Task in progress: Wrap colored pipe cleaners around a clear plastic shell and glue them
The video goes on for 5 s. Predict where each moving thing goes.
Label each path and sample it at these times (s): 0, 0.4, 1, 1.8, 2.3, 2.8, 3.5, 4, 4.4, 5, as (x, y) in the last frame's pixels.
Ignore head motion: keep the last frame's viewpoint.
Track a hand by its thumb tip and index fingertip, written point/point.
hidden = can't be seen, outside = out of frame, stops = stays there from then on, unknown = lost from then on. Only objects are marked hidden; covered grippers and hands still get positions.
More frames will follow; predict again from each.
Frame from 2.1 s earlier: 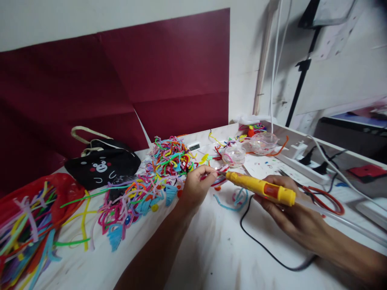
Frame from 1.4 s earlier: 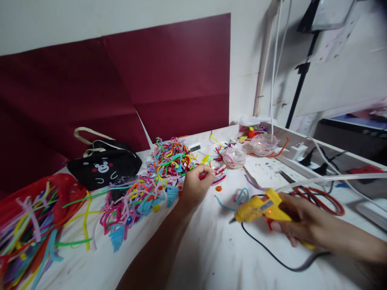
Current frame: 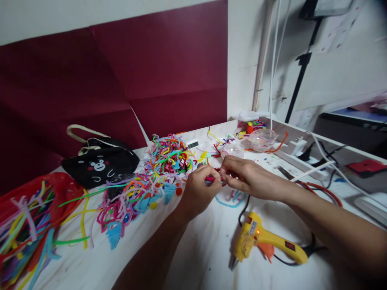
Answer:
clear plastic shell wrapped in pink and blue pipe cleaners: (214, 179) (218, 181) (222, 183) (226, 181) (225, 180) (225, 180) (224, 182) (225, 184) (225, 179) (224, 178)
left hand: (217, 180)/(218, 186) (211, 166)/(215, 176) (217, 175)/(216, 175) (220, 173)/(217, 177) (219, 172)/(215, 177) (219, 171)/(215, 177) (221, 176)/(220, 184) (227, 175)/(222, 183) (221, 172)/(217, 178) (221, 172)/(221, 180)
right hand: (223, 176)/(227, 182) (227, 179)/(233, 180) (229, 172)/(234, 175) (231, 171)/(237, 172) (233, 169)/(231, 172) (234, 169)/(230, 171) (224, 173)/(227, 180) (225, 175)/(233, 179) (228, 169)/(234, 174) (222, 178)/(225, 177)

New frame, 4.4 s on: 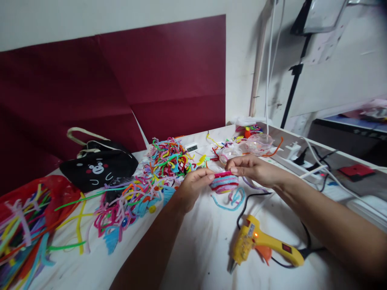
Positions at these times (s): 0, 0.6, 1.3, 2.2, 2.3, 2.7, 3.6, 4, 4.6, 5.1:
clear plastic shell wrapped in pink and blue pipe cleaners: (224, 182) (223, 181) (219, 176) (203, 193) (203, 195) (202, 196) (202, 198) (200, 195) (194, 189) (194, 189)
light purple pipe cleaner: (256, 188) (256, 188) (256, 188) (256, 188) (256, 188) (256, 188) (256, 188) (256, 188) (251, 181) (246, 175)
left hand: (220, 175)/(216, 181) (220, 175)/(221, 183) (219, 176)/(221, 181) (203, 205)/(207, 214) (202, 206)/(207, 214) (201, 211)/(206, 215) (202, 213)/(207, 216) (197, 208)/(201, 214) (187, 198)/(190, 205) (189, 198)/(190, 205)
right hand: (227, 172)/(232, 177) (221, 180)/(224, 180) (220, 174)/(222, 180) (209, 205)/(209, 209) (211, 207)/(210, 212) (213, 209)/(208, 215) (213, 210)/(209, 216) (210, 199)/(209, 206) unknown

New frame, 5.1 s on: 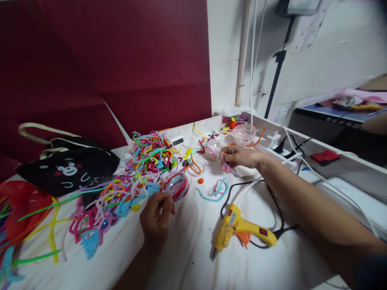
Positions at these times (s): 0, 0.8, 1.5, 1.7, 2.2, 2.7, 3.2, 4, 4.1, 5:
clear plastic shell wrapped in pink and blue pipe cleaners: (176, 186) (179, 189) (180, 186) (180, 185) (179, 166) (188, 154) (181, 152) (173, 151) (173, 151) (177, 152)
light purple pipe cleaner: (229, 168) (214, 152) (213, 155) (212, 160) (213, 168) (209, 165) (201, 160) (199, 158) (199, 157) (200, 162)
left hand: (171, 196)/(173, 203) (172, 197)/(175, 205) (172, 193)/(173, 198) (172, 190)/(171, 195) (180, 175)/(170, 171) (195, 163)/(179, 157) (190, 159)/(173, 157) (181, 155)/(166, 154) (181, 155)/(165, 154) (186, 159)/(170, 156)
right hand: (215, 164)/(222, 161) (212, 157)/(217, 152) (211, 165)/(215, 162) (214, 170)/(216, 166) (219, 176)/(212, 169) (213, 171)/(212, 167) (207, 160)/(214, 167) (211, 157)/(216, 161) (212, 156)/(215, 161) (207, 167)/(205, 162)

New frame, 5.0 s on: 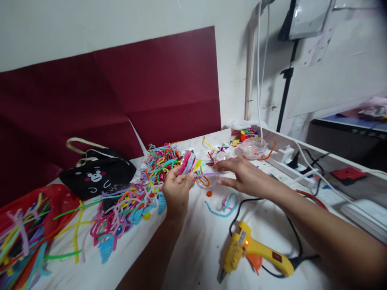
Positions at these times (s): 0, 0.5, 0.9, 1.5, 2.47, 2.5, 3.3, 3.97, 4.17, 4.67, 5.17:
yellow hot glue gun: (249, 246) (249, 246) (249, 246) (249, 246) (249, 246) (249, 246) (249, 246) (249, 246) (249, 246) (249, 244) (247, 227)
clear plastic shell wrapped in pink and blue pipe cleaners: (187, 164) (197, 168) (203, 169) (208, 172) (208, 173) (208, 173) (208, 174) (199, 167) (197, 166) (198, 168) (193, 166)
light purple pipe cleaner: (209, 175) (212, 177) (225, 163) (223, 161) (220, 162) (220, 162) (219, 163) (212, 155) (213, 156) (215, 160) (211, 156)
left hand: (196, 171)/(181, 167) (203, 175)/(193, 171) (201, 174)/(197, 173) (210, 179)/(204, 177) (208, 176)/(202, 184) (207, 176)/(202, 184) (205, 174)/(197, 184) (197, 168)/(190, 177) (197, 168)/(190, 176) (201, 171)/(194, 181) (195, 169)/(189, 177)
right hand: (215, 179)/(213, 174) (217, 179)/(217, 187) (223, 155)/(230, 161) (222, 153)/(227, 156) (213, 165)/(222, 161) (213, 165)/(222, 161) (215, 163)/(227, 156) (238, 182)/(246, 184) (262, 219)/(247, 217) (254, 251)/(257, 240) (248, 239)/(260, 240)

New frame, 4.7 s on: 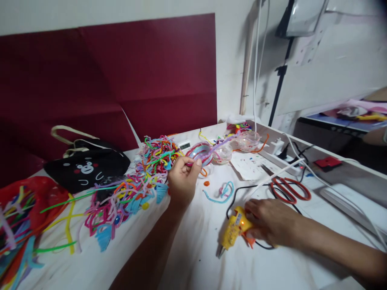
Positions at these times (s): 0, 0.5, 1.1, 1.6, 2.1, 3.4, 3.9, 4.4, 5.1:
yellow hot glue gun: (243, 225) (244, 209) (278, 148) (265, 163) (262, 168) (257, 178) (258, 177) (259, 177) (264, 174)
clear plastic shell wrapped in pink and blue pipe cleaners: (199, 155) (194, 154) (199, 156) (205, 160) (208, 162) stops
light purple pipe cleaner: (216, 148) (211, 145) (216, 156) (219, 162) (219, 169) stops
left hand: (202, 159)/(195, 168) (197, 156)/(190, 165) (199, 162)/(197, 171) (206, 167)/(203, 175) (209, 169)/(206, 176) stops
right hand: (247, 231)/(249, 222) (245, 218)/(254, 219) (258, 165)/(263, 165) (253, 175)/(254, 173) (255, 179)/(256, 178) (258, 184)/(253, 180) (258, 185)/(253, 181) (259, 185)/(255, 180) (262, 182)/(259, 176)

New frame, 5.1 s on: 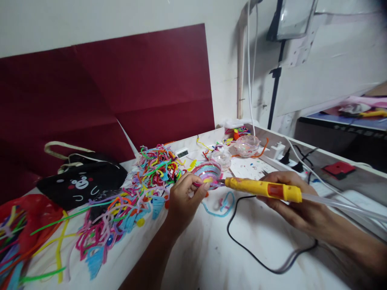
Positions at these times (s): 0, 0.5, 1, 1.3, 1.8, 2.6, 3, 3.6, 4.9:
yellow hot glue gun: (265, 189) (263, 194) (263, 196) (264, 195) (266, 193) (267, 188) (266, 192) (268, 187) (273, 214)
clear plastic shell wrapped in pink and blue pipe cleaners: (207, 175) (209, 176) (210, 176) (210, 175) (208, 176) (207, 174) (208, 174) (208, 173) (194, 170)
light purple pipe cleaner: (215, 184) (216, 185) (216, 185) (216, 185) (215, 186) (216, 182) (216, 182) (216, 182) (214, 164)
left hand: (206, 182)/(201, 191) (208, 183)/(204, 192) (208, 184)/(206, 193) (208, 183)/(205, 192) (206, 183)/(203, 191) (205, 181)/(202, 190) (205, 183)/(203, 190) (204, 182)/(202, 189) (194, 171)/(188, 178)
right hand: (264, 195)/(260, 188) (264, 202)/(255, 192) (263, 202)/(258, 196) (262, 202)/(260, 196) (268, 196)/(265, 194) (267, 192)/(265, 188) (265, 197)/(262, 193) (268, 191)/(266, 188) (273, 218)/(267, 216)

